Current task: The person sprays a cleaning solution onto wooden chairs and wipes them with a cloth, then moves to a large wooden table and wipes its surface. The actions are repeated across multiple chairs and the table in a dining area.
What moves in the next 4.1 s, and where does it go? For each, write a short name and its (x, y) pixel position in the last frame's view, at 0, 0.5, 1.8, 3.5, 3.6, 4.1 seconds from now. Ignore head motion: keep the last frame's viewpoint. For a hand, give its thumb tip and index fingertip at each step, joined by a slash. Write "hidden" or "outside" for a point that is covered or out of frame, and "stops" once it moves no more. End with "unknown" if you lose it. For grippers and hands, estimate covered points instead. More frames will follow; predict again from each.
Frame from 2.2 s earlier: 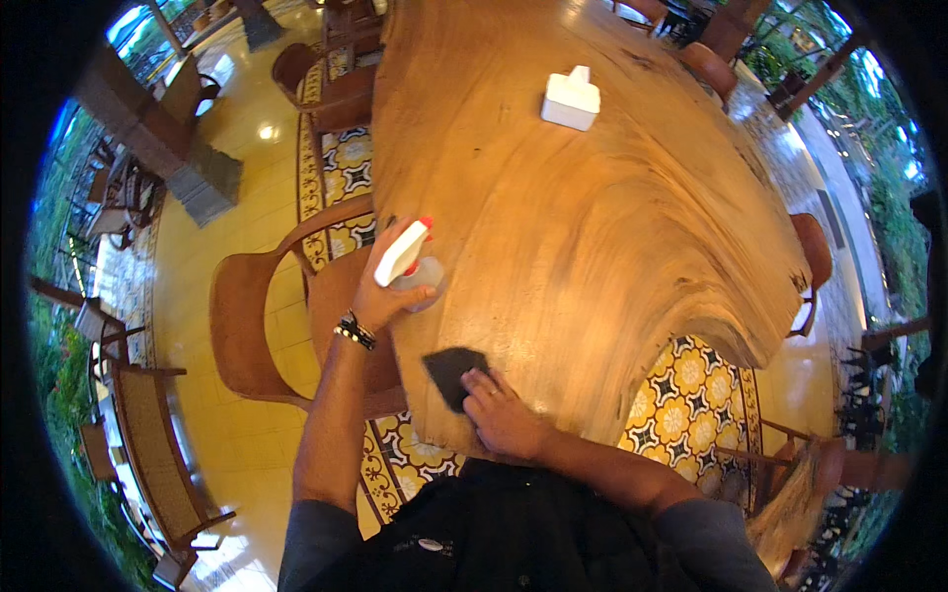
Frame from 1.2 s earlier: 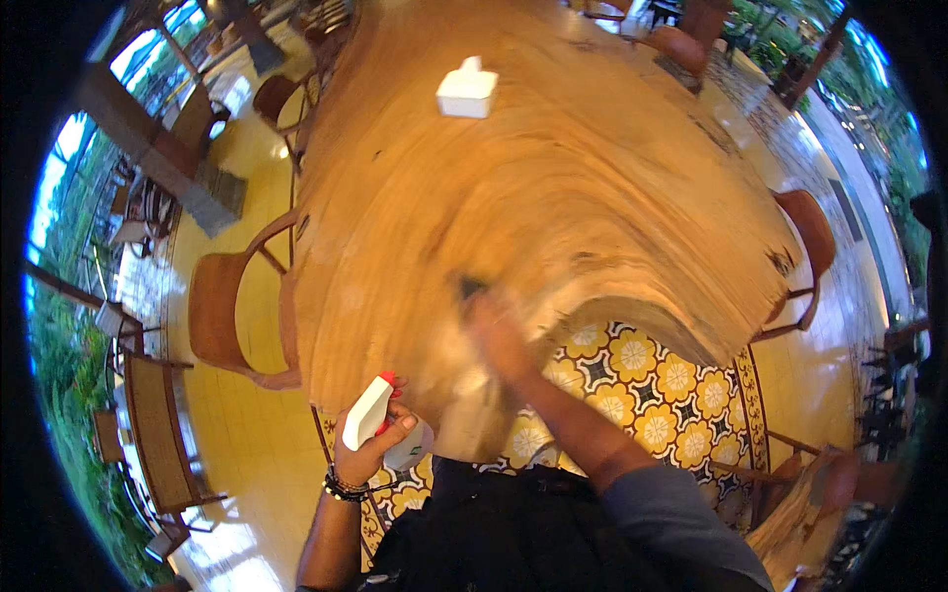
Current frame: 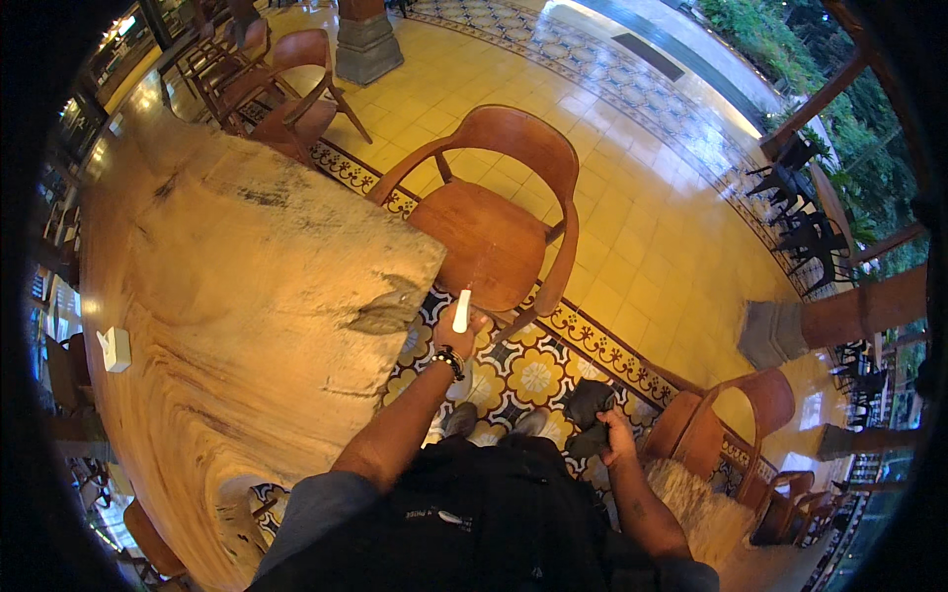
white spray bottle with red nozzle: (461, 323) (469, 299) (580, 240) (596, 257) (591, 286) (585, 295)
dark cleaning cloth: (590, 416) (659, 287) (468, 146) (513, 211) (427, 169) (383, 206)
left hand: (484, 318)/(468, 313) (476, 264)/(462, 264) (568, 221)/(557, 239) (583, 258)/(590, 272) (577, 291)/(589, 302) (574, 305)/(589, 310)
right hand: (600, 414)/(597, 398) (668, 283)/(656, 274) (489, 139)/(473, 143) (513, 199)/(508, 214) (448, 156)/(435, 165) (392, 198)/(383, 204)

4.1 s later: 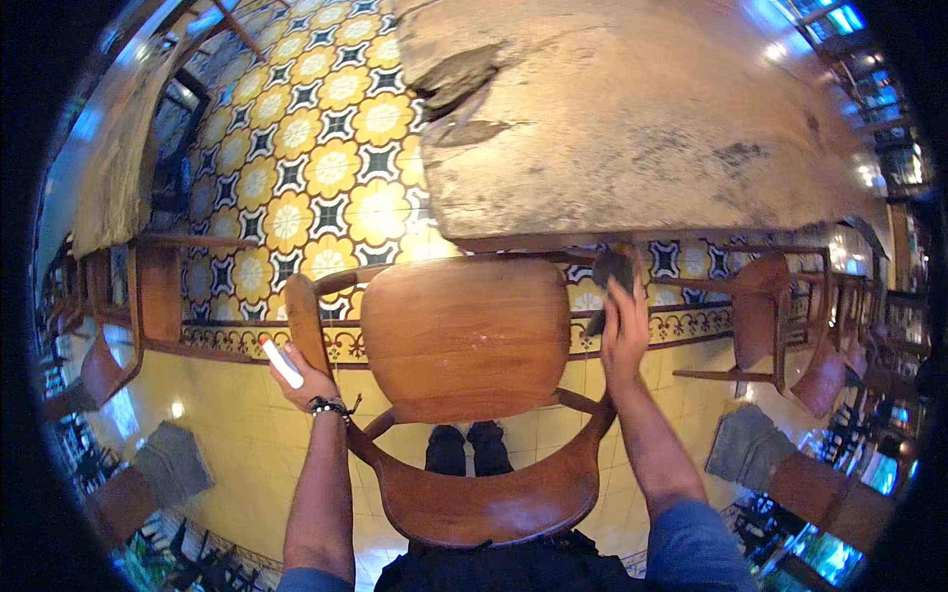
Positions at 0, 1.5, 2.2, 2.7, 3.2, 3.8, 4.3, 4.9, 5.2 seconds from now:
white spray bottle with red nozzle: (287, 367) (293, 379) (290, 376) (293, 375) (289, 368) (334, 432) (414, 414) (482, 406) (730, 493)
dark cleaning cloth: (612, 278) (396, 382) (534, 361) (404, 375) (616, 375) (612, 364) (667, 348) (722, 354) (712, 449)
wooden armchair: (467, 355) (467, 355) (467, 355) (467, 355) (467, 356) (475, 350) (545, 337) (606, 327) (607, 318)
left hand: (287, 344)/(276, 354) (291, 355)/(282, 363) (290, 355)/(281, 361) (291, 354)/(283, 361) (279, 351)/(277, 344) (338, 400)/(337, 386) (432, 379)/(431, 363) (498, 367)/(481, 341) (741, 488)/(750, 447)
right hand: (611, 300)/(614, 281) (431, 387)/(416, 364) (531, 358)/(558, 352) (422, 391)/(402, 379) (601, 374)/(637, 345) (603, 367)/(619, 360) (662, 350)/(681, 341) (732, 346)/(732, 339) (729, 435)/(718, 431)

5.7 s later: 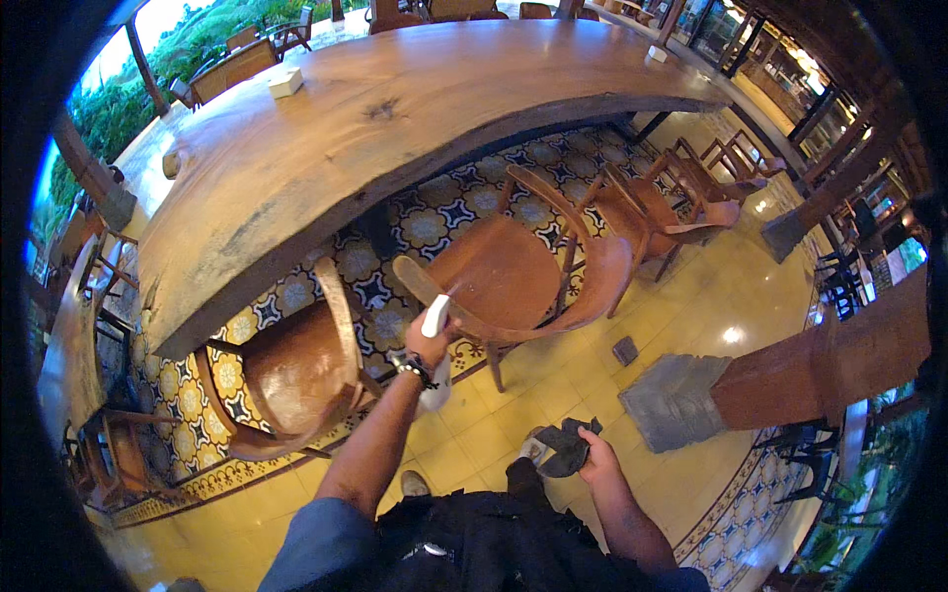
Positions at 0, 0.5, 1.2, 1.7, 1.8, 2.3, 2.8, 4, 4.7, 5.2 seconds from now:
white spray bottle with red nozzle: (436, 349) (469, 311) (511, 273) (525, 326) (512, 359) (515, 409) (506, 433) (398, 341) (400, 334) (404, 333)
dark cleaning cloth: (564, 447) (653, 371) (643, 242) (579, 251) (586, 261) (566, 315) (521, 358) (569, 218) (509, 175) (479, 267)
left hand: (459, 324)/(445, 317) (487, 277)/(476, 277) (527, 272)/(529, 266) (569, 320)/(556, 317) (557, 353)/(540, 350) (514, 376)/(490, 379) (502, 404)/(484, 412) (401, 321)/(384, 340) (395, 315)/(388, 339) (398, 317)/(394, 337)
right hand: (580, 426)/(569, 423) (663, 351)/(653, 350) (644, 224)/(636, 227) (587, 244)/(587, 240) (588, 251)/(590, 248) (582, 312)/(574, 316) (540, 349)/(519, 356) (583, 227)/(571, 214) (495, 192)/(490, 184) (496, 281)/(481, 271)

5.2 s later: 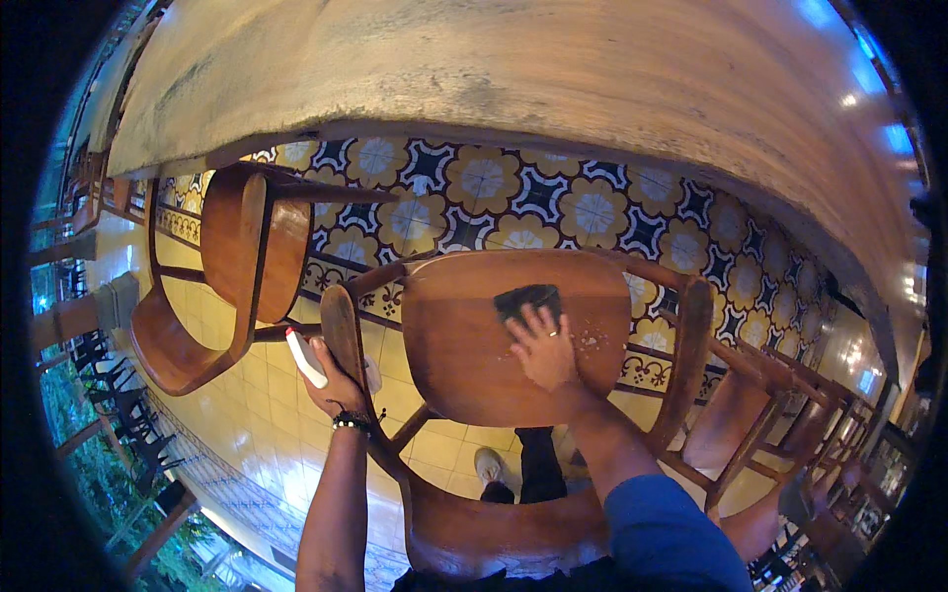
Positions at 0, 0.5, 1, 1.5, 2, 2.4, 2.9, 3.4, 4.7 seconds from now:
white spray bottle with red nozzle: (314, 360) (316, 364) (316, 362) (314, 362) (316, 363) (316, 361) (315, 360) (318, 354) (390, 481)
dark cleaning cloth: (527, 306) (411, 360) (517, 354) (547, 404) (442, 402) (599, 265) (472, 428) (465, 477) (605, 521)
left hand: (315, 341)/(310, 341) (319, 348)/(311, 345) (317, 344)/(316, 344) (318, 345)/(320, 345) (319, 345)/(313, 343) (319, 344)/(310, 343) (321, 346)/(318, 346) (319, 336)/(316, 338) (416, 467)/(422, 434)
right hand: (524, 345)/(523, 315) (445, 377)/(427, 367) (555, 356)/(554, 331) (529, 420)/(538, 408) (482, 427)/(452, 418) (540, 286)/(553, 262) (508, 448)/(500, 445) (478, 478)/(471, 477) (618, 492)/(614, 481)

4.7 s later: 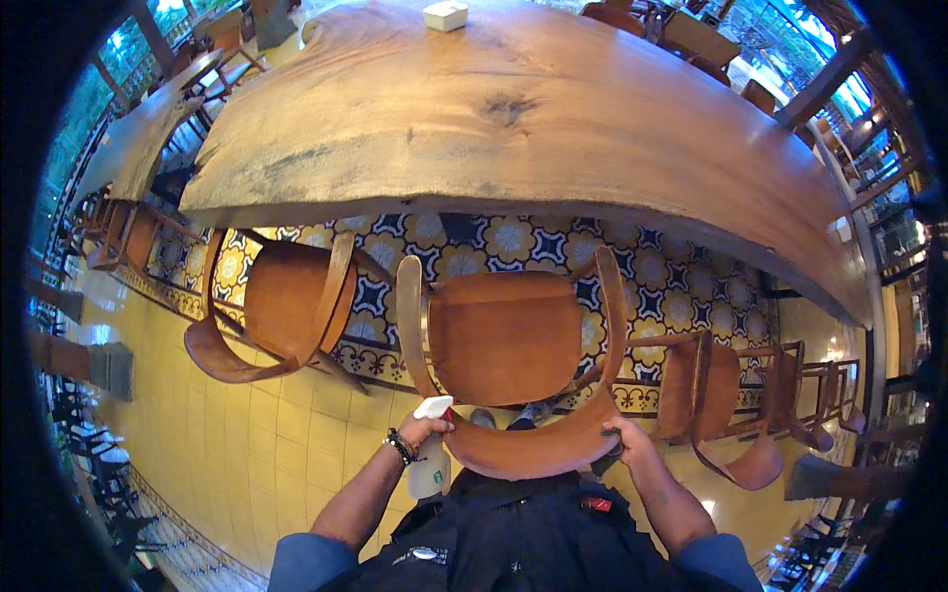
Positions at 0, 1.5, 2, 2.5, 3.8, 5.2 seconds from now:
white spray bottle with red nozzle: (430, 450) (673, 426) (692, 405) (706, 400) (693, 482) (644, 486)
dark cleaning cloth: (606, 456) (723, 485) (744, 512) (774, 505) (698, 446) (702, 440)
wooden armchair: (507, 349) (531, 314) stops
left hand: (451, 426)/(452, 407) (676, 448)/(687, 422) (711, 405)/(706, 392) (722, 398)/(718, 383) (703, 470)/(691, 465) (653, 471)/(639, 468)
right hand: (605, 423)/(600, 421) (741, 496)/(729, 471) (757, 518)/(754, 508) (788, 509)/(785, 499) (711, 469)/(697, 457) (713, 452)/(701, 447)

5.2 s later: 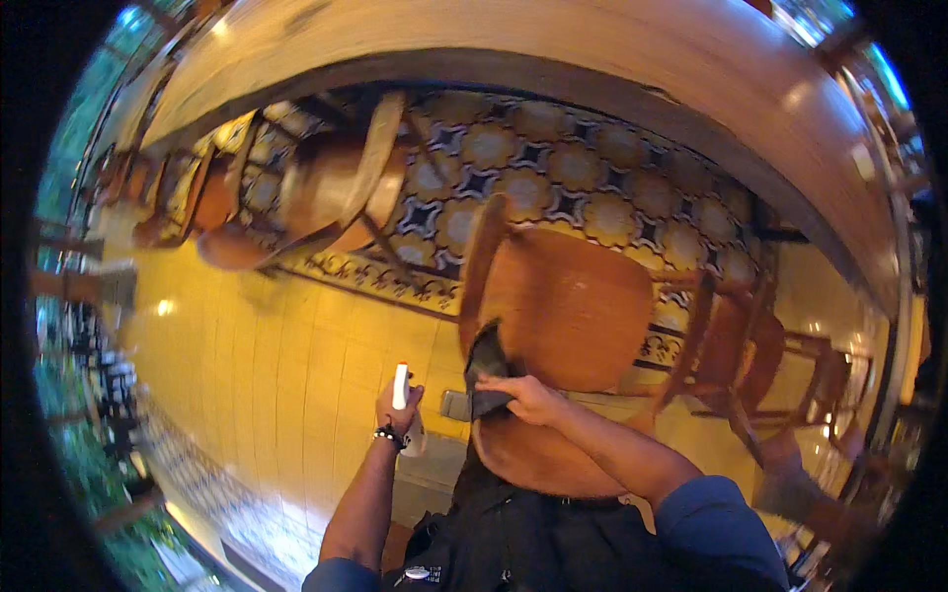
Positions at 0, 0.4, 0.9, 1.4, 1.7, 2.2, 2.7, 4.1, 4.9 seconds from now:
white spray bottle with red nozzle: (406, 406) (414, 300) (416, 286) (425, 291) (427, 298) (425, 297) (426, 296) (408, 291) (439, 285)
dark cleaning cloth: (487, 370) (654, 409) (694, 240) (612, 269) (583, 257) (620, 294) (578, 277) (678, 349) (677, 308)
wooden armchair: (563, 320) (563, 320) (563, 320) (563, 320) (563, 320) (563, 320) (563, 320) (572, 323) (571, 279)
left hand: (421, 391)/(408, 380) (436, 286)/(417, 278) (432, 268)/(410, 272) (438, 277)/(419, 281) (438, 282)/(419, 287) (437, 282)/(419, 284) (439, 282)/(418, 283) (419, 277)/(408, 277) (447, 245)/(448, 249)
right hand: (509, 399)/(483, 382) (651, 440)/(655, 415) (695, 251)/(704, 231) (605, 286)/(628, 265) (562, 270)/(580, 251) (611, 316)/(617, 305) (541, 292)/(554, 274) (679, 356)/(678, 340) (678, 297)/(676, 293)

